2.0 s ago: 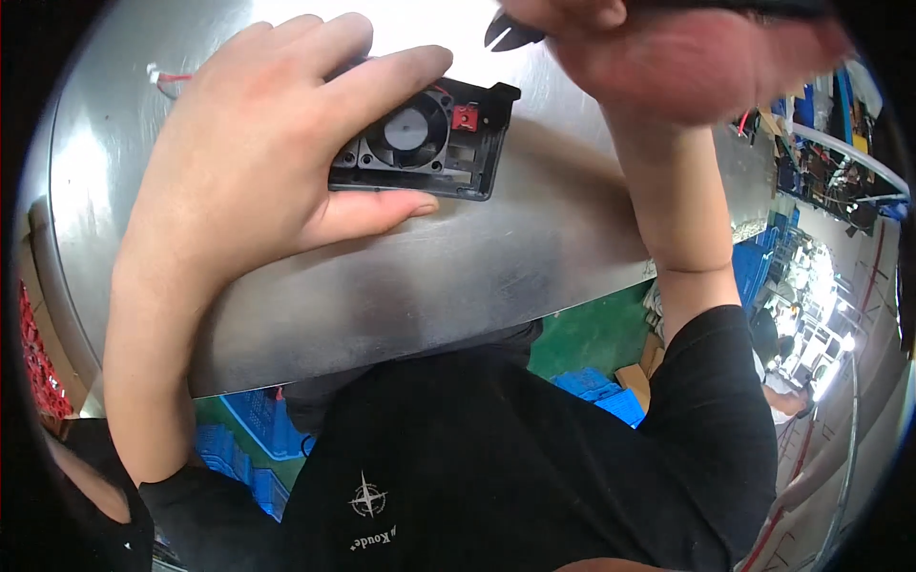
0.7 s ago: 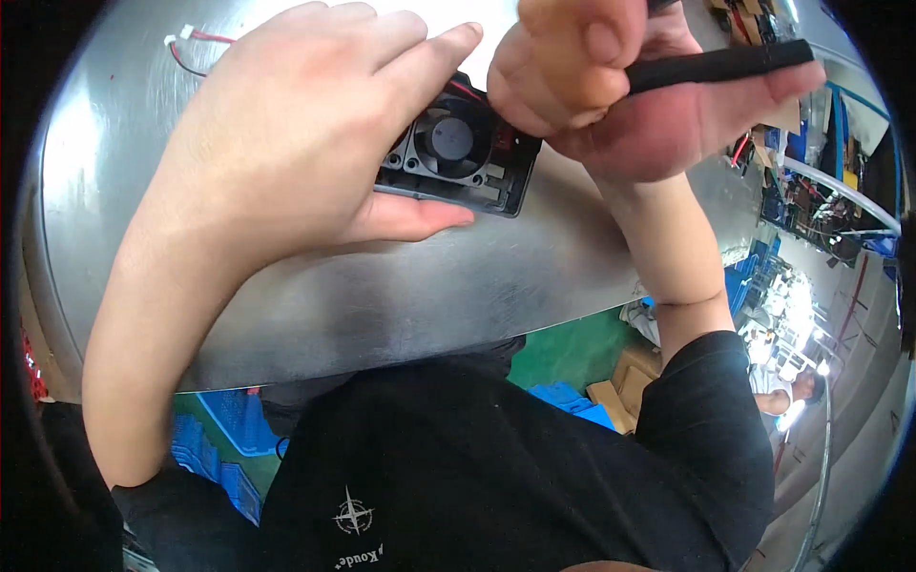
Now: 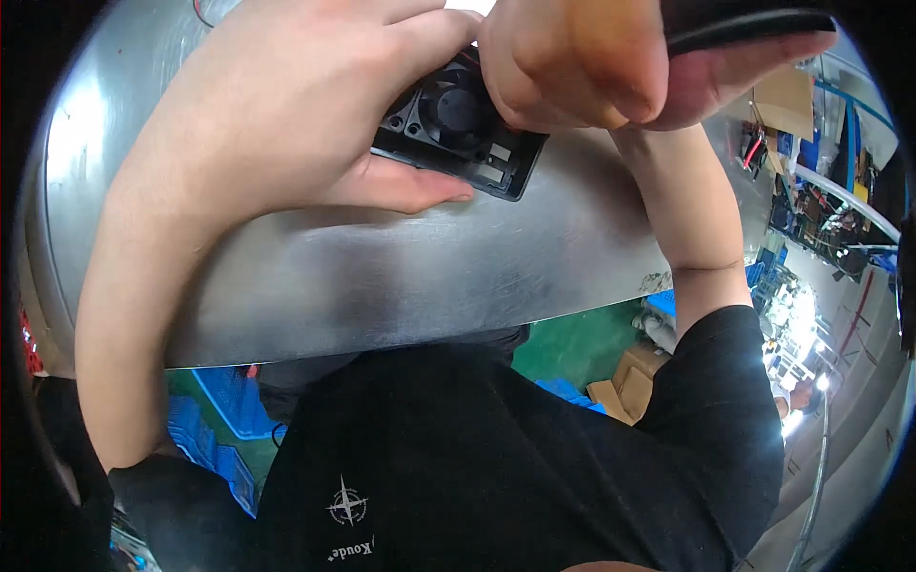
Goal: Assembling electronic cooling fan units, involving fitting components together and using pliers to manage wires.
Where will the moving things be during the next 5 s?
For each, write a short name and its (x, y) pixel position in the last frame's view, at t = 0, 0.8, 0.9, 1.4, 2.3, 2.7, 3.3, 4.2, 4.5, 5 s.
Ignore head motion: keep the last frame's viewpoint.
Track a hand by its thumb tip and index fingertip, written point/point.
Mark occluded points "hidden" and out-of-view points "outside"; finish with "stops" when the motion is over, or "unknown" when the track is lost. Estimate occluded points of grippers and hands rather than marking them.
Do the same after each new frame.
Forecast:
black dual-fan housing: (421, 103) (416, 117) (390, 121) (93, 296) (112, 275) (401, 127) (400, 101) (290, 141) (300, 141) (318, 103)
black-handled cutting pliers: (694, 31) (672, 114) (647, 144) (86, 263) (55, 342) (677, 126) (663, 106) hidden hidden (563, 6)
left hand: (448, 177)/(416, 64) (429, 172)/(446, 12) (410, 180)/(415, 17) (139, 329)/(57, 231) (150, 313)/(68, 185) (419, 190)/outside (441, 168)/outside (302, 190)/(338, 62) (441, 119)/outside unknown

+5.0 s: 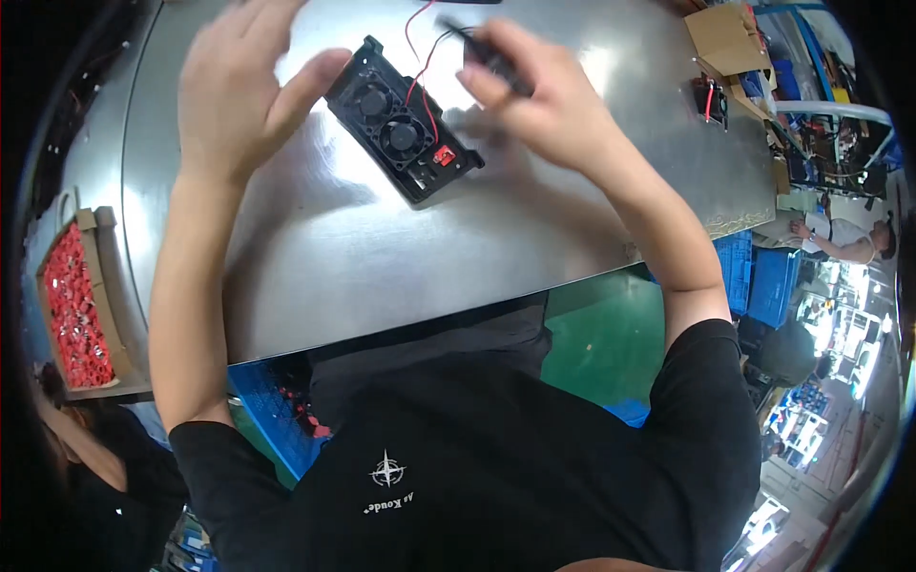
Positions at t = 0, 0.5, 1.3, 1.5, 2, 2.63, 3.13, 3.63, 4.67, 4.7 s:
black dual-fan housing: (398, 123) (465, 134) (471, 138) (450, 153) (447, 148) (473, 128) (375, 247) hidden hidden hidden
black-handled cutting pliers: (490, 57) (584, 153) (548, 140) (491, 143) (464, 146) (587, 85) (585, 60) (559, 56) (558, 68) (559, 67)
left hand: (378, 89)/outside (459, 194)/(431, 92) (437, 175)/(434, 106) (438, 178)/(432, 123) (438, 178)/(425, 134) (441, 179)/(436, 95) (366, 302)/(318, 237) (310, 423)/(277, 425) unknown
right hand: (475, 83)/(477, 65) (726, 140)/(488, 88) (654, 103)/(467, 18) (617, 83)/(490, 33) (546, 68)/(467, 51) (758, 219)/(603, 7) (645, 35)/(569, 9) (620, 26)/(535, 7) stops

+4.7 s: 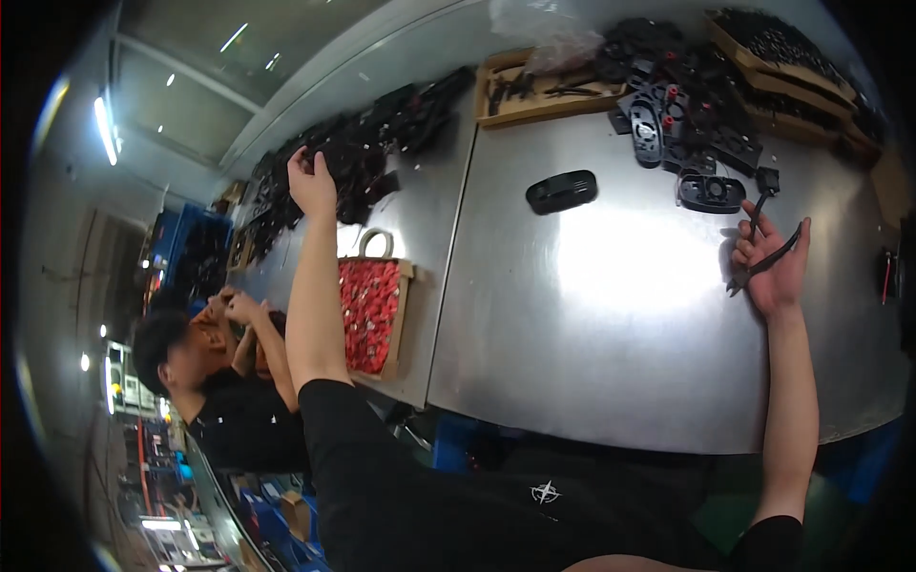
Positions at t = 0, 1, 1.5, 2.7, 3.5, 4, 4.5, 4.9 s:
black-handled cutting pliers: (759, 257) (677, 277) stops
black dual-fan housing: hidden (539, 489) (457, 439) (594, 392) (619, 380) (651, 397) (675, 349) (672, 356)
small red power socket: hidden hidden (372, 296) (585, 430) hidden hidden (645, 358) (644, 363)
left hand: (318, 154)/(305, 148) (500, 433)/(507, 439) (402, 432)/(418, 426) (561, 447)/(557, 412) (598, 438)/(582, 424) (618, 423)/(626, 434) (609, 323)/(620, 301) (625, 339)/(627, 294)
right hand: (800, 211)/(740, 199) (450, 324)/(427, 304) (374, 300)/(377, 286) (582, 433)/(598, 432) (590, 429)/(594, 432) (655, 435)/(636, 361) (666, 378)/(660, 313) (667, 383)/(658, 319)

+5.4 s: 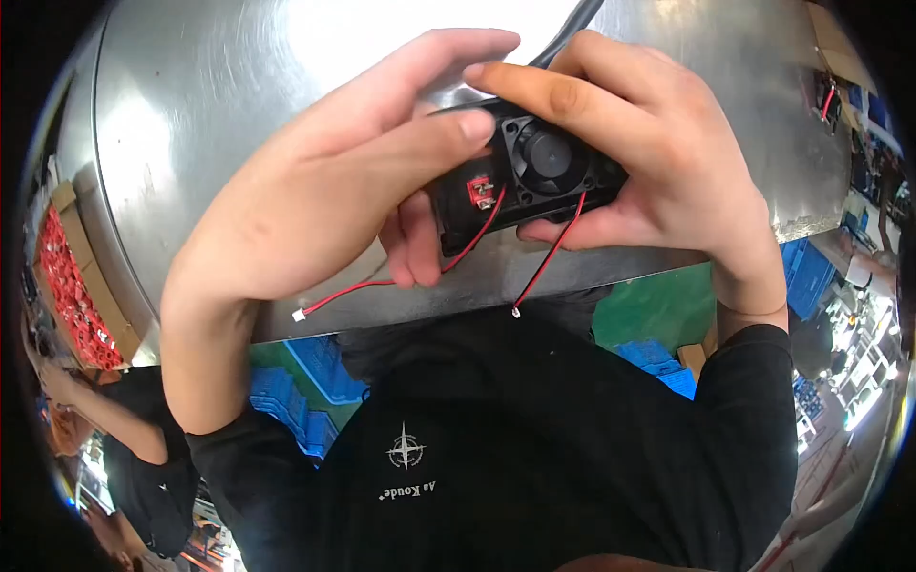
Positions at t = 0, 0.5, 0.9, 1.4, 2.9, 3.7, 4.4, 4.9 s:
black dual-fan housing: (550, 163) (540, 176) (573, 146) (577, 149) (601, 127) hidden hidden (598, 130)
small red power socket: (481, 192) (469, 206) (499, 168) (507, 169) hidden hidden hidden (521, 147)
left hand: (485, 102)/(492, 54) (455, 87)/(489, 68) (393, 156)/(496, 61) (433, 161)/(516, 78) (581, 176)/(552, 72) (640, 171)/(663, 42) (614, 211)/(634, 104) (550, 176)/(515, 93)
right hand: (556, 212)/(496, 83) (544, 220)/(486, 95) (560, 202)/(527, 65) (565, 212)/(540, 71) (597, 178)/(590, 52) (42, 246)/(40, 249) unknown

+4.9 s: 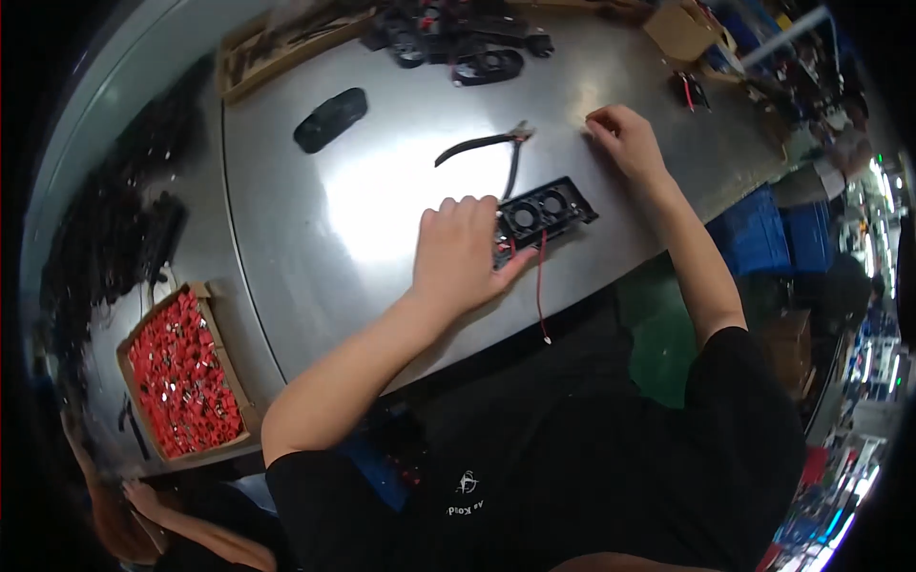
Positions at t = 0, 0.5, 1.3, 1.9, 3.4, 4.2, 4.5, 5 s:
black dual-fan housing: (535, 219) (526, 214) (532, 223) (514, 211) (523, 216) (532, 217) (544, 213) (538, 222)
left hand: (525, 254)/(489, 220) (513, 247)/(480, 207) (520, 262)/(489, 213) (506, 261)/(494, 205) (511, 259)/(500, 198) (508, 253)/(498, 199) (522, 252)/(504, 195) (520, 258)/(499, 204)
right hand: (586, 127)/(584, 118) (595, 151)/(587, 140) (590, 144)/(586, 135) (524, 244)/(507, 239) (535, 258)/(513, 241) (537, 275)/(509, 237) (531, 152)/(500, 118) (520, 202)/(444, 153)

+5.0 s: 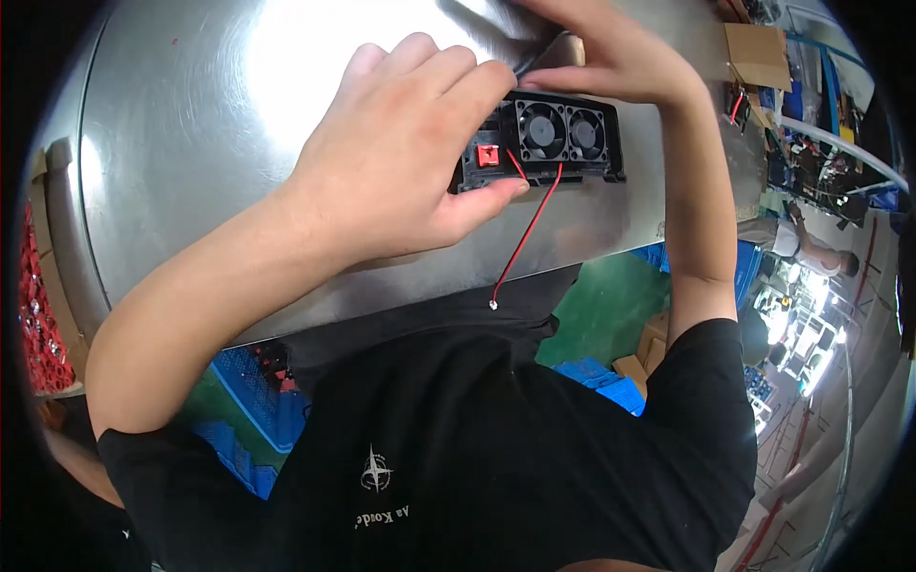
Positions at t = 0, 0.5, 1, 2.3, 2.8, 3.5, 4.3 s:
black-handled cutting pliers: (527, 31) (703, 79) (596, 156) (760, 58) (769, 18) (748, 49) (617, 136)
black dual-fan housing: (541, 140) (539, 135) (528, 118) (522, 154) (534, 116) (631, 82) (548, 149)
small red power socket: (488, 154) (484, 154) (489, 146) (487, 158) (505, 113) (591, 84) (510, 153)
left hand: (486, 178)/(496, 86) (482, 174)/(491, 86) (497, 166)/(479, 98) (506, 183)/(475, 106) (526, 142)/(486, 97) (586, 111)/(594, 45) (516, 176)/(517, 114)
right hand: (527, 98)/outside (839, 126)/(793, 21) (814, 371)/(767, 13) (772, 22)/(635, 69) (792, 50)/(716, 112) (875, 137)/outside (826, 210)/(666, 28)

